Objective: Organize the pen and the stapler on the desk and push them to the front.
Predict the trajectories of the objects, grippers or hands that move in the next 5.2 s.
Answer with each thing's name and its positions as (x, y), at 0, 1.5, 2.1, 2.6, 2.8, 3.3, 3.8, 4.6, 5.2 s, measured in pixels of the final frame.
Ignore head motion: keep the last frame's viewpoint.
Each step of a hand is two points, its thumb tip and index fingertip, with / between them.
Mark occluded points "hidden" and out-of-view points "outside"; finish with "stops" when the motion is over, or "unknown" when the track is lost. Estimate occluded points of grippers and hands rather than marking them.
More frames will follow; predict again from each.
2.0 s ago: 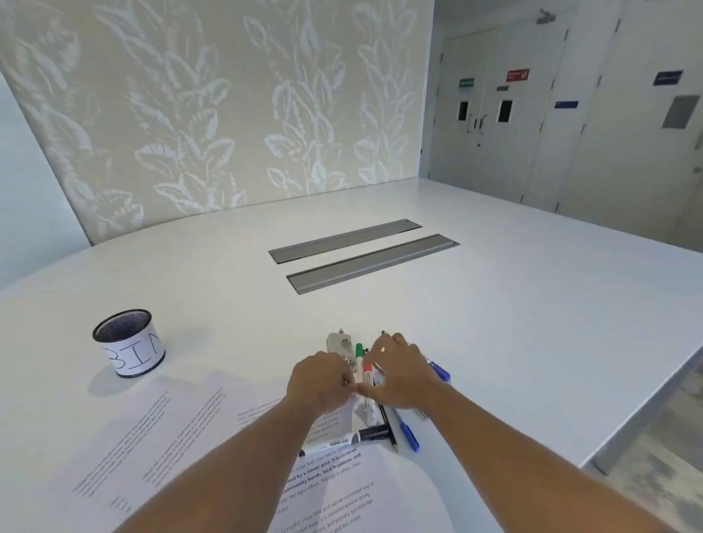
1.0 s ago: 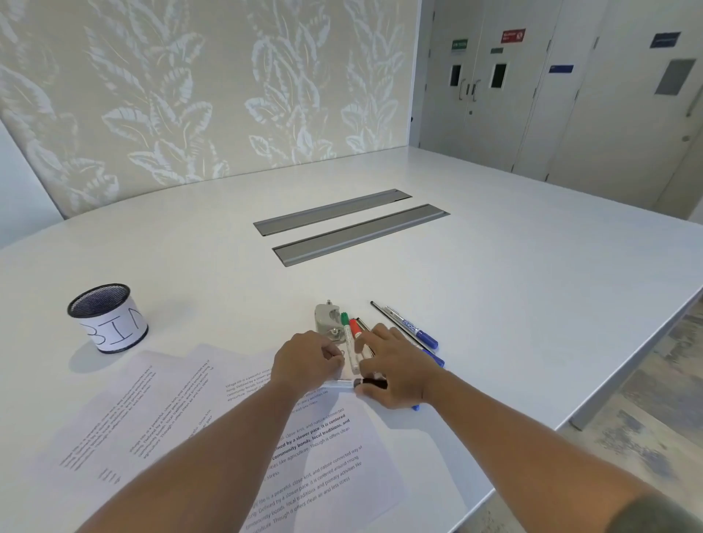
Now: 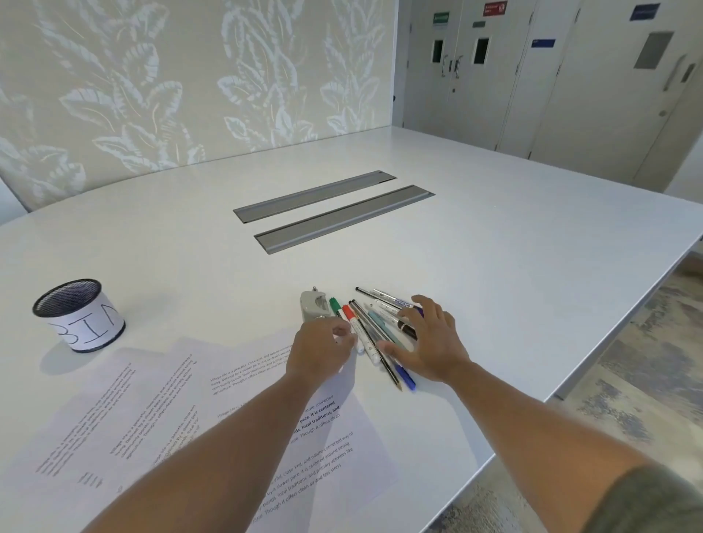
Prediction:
bunch of pens and markers: (379, 327) (378, 302) (373, 273) (367, 256) (364, 249) (360, 239) (358, 235) (359, 242) (363, 245)
left hand: (350, 334)/(352, 329) (359, 333)/(355, 327) (372, 315)/(362, 291) (366, 290)/(355, 272) (364, 278)/(350, 263) (363, 258)/(344, 251) (352, 247)/(342, 243) (352, 257)/(340, 249) (353, 260)/(339, 252)
right hand: (381, 342)/(398, 317) (368, 327)/(388, 302) (378, 298)/(380, 287) (373, 280)/(373, 271) (372, 271)/(370, 266) (374, 250)/(369, 251) (375, 243)/(373, 241) (381, 252)/(382, 247) (380, 259)/(386, 252)

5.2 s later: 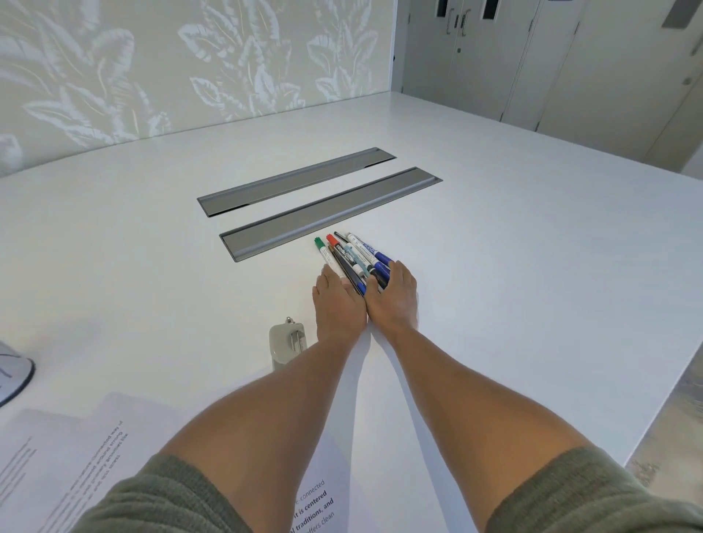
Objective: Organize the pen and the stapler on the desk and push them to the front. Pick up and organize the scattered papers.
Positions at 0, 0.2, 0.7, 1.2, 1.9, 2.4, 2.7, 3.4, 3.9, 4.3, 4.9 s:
grey metal hole punch (stapler): (288, 342) (288, 342) (288, 342) (291, 358) (244, 312) (194, 299) (184, 309) (148, 347) stops
stack of printed paper sheets: (110, 451) (110, 451) (110, 451) (110, 451) (110, 451) (110, 451) (110, 451) (110, 451) (110, 451) (262, 489) (233, 454)
left hand: (341, 279)/(324, 265) (342, 272)/(335, 260) (313, 276)/(312, 263) (289, 346)/(281, 354) (237, 301)/(241, 305) (191, 287)/(207, 290) (187, 299)/(201, 301) (222, 367)/(206, 364) (236, 444)/(204, 373) (229, 414)/(184, 352) (118, 375)/(98, 369)
right hand: (376, 277)/(383, 265) (373, 274)/(384, 262) (332, 276)/(328, 269) (312, 320)/(302, 303) (269, 303)/(270, 289) (228, 299)/(230, 292) (225, 308)/(227, 300) (230, 378)/(241, 339) (279, 432)/(263, 362) (248, 393)/(250, 367) (244, 382)/(233, 361)

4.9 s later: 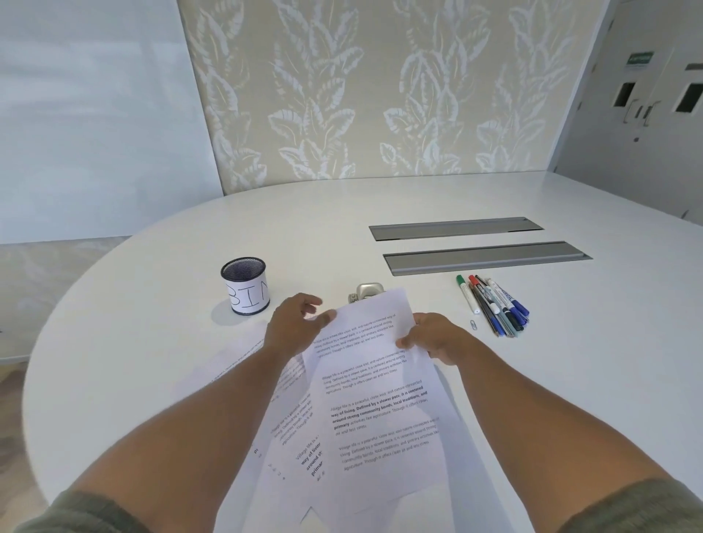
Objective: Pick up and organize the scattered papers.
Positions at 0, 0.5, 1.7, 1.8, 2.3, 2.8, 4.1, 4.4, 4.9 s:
stack of printed paper sheets: (373, 401) (368, 401) (339, 397) (342, 397) (331, 395) (331, 386) (343, 266) (349, 278) (349, 277)
left hand: (335, 312)/(321, 306) (301, 399)/(256, 345) (257, 333)/(256, 327) (243, 339)/(235, 335) (217, 391)/(169, 381) (231, 353)/(233, 350) (310, 238)/(303, 234) (322, 251)/(315, 243) (325, 280)/(318, 267)
right hand: (401, 349)/(394, 333) (400, 342)/(397, 336) (371, 345)/(366, 333) (372, 341)/(367, 332) (365, 348)/(363, 343) (364, 340)/(362, 331) (392, 238)/(397, 225) (387, 237)/(401, 229) (389, 270)/(397, 255)

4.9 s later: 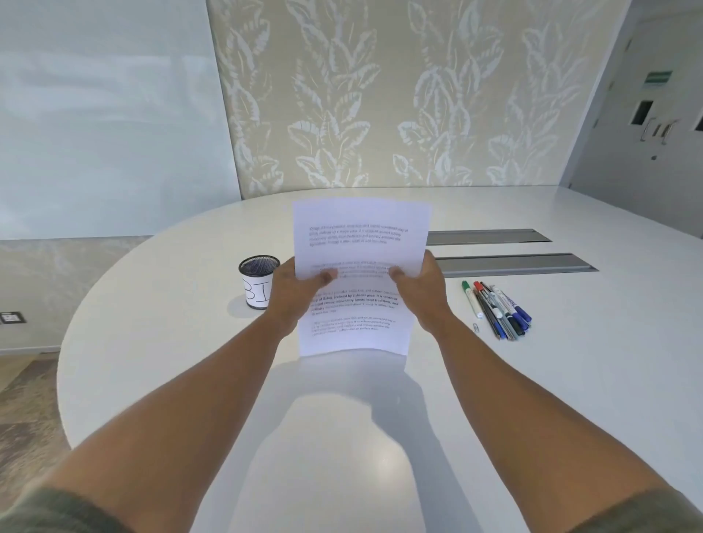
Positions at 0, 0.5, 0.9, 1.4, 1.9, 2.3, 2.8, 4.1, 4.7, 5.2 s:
stack of printed paper sheets: (358, 277) (361, 278) (380, 255) (371, 253) (347, 274) (354, 298) (360, 279) (365, 275) (380, 273) (417, 286)
left hand: (335, 275)/(330, 263) (336, 305)/(331, 296) (313, 288)/(304, 286) (335, 291)/(325, 280) (301, 292)/(294, 281) (306, 303)/(299, 297) (309, 291)/(305, 284) (321, 288)/(319, 288) (335, 293)/(328, 299) (340, 289)/(341, 285)
right hand: (395, 268)/(403, 255) (396, 295)/(395, 281) (398, 293)/(401, 275) (383, 294)/(389, 276) (421, 298)/(432, 294) (414, 323)/(420, 313) (420, 307)/(426, 298) (419, 302)/(425, 299) (407, 317)/(410, 299) (453, 333)/(445, 311)

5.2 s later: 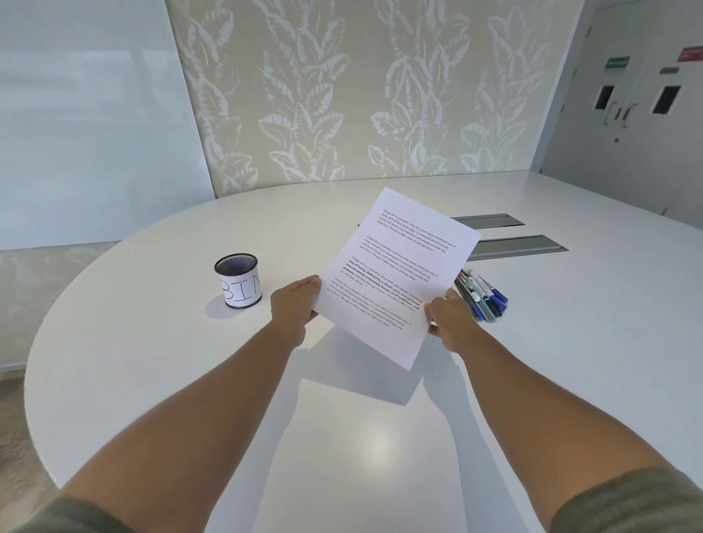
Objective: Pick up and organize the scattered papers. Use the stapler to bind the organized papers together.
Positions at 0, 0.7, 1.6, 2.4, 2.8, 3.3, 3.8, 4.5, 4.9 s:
grey metal hole punch (stapler): hidden (354, 285) (361, 288) (344, 307) (336, 310) (329, 316) (320, 327) (323, 339) (324, 342)
stack of printed paper sheets: (395, 275) (416, 305) (418, 312) (411, 312) (399, 315) (385, 317) (383, 331) (380, 347) (380, 350)
left hand: (319, 282)/(320, 278) (363, 303)/(363, 302) (355, 280)/(354, 272) (340, 300)/(337, 299) (331, 303)/(329, 304) (328, 308)/(326, 307) (316, 322)/(317, 320) (320, 332)/(320, 328) (319, 335)/(320, 331)
right hand: (433, 319)/(424, 297) (463, 317)/(452, 307) (463, 325)/(456, 322) (458, 325)/(450, 318) (447, 325)/(440, 320) (434, 323)/(427, 320) (428, 329)/(420, 328) (421, 331)/(416, 330) (426, 332)/(421, 322)

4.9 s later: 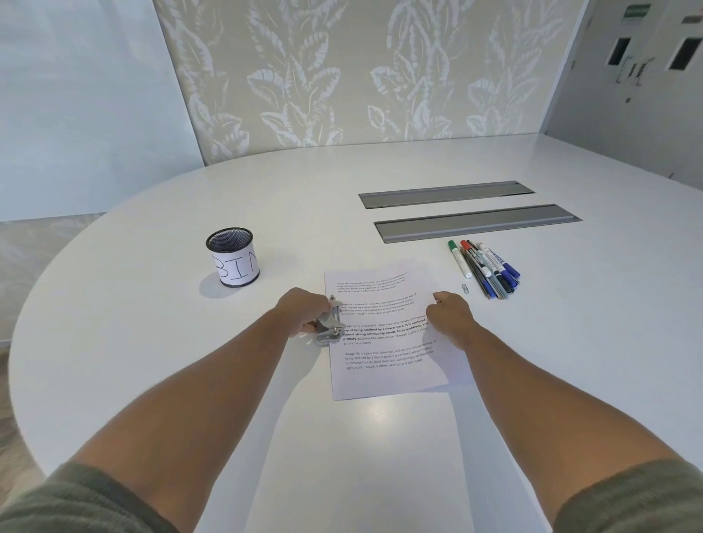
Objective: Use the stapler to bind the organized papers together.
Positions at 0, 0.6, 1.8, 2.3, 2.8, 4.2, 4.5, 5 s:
left hand: (322, 316)/(324, 311) (322, 312)/(323, 316) (327, 315)/(321, 316) (323, 317)/(318, 316) (327, 316)/(304, 320) (310, 292)/(299, 320) (288, 335)/(294, 341) (325, 356)/(326, 353)
right hand: (436, 311)/(429, 300) (440, 314)/(430, 308) (383, 320)/(386, 305) (384, 320)/(385, 307) (384, 319)/(385, 306) (382, 317)/(389, 300) (385, 317)/(392, 299) (385, 328)/(393, 312)

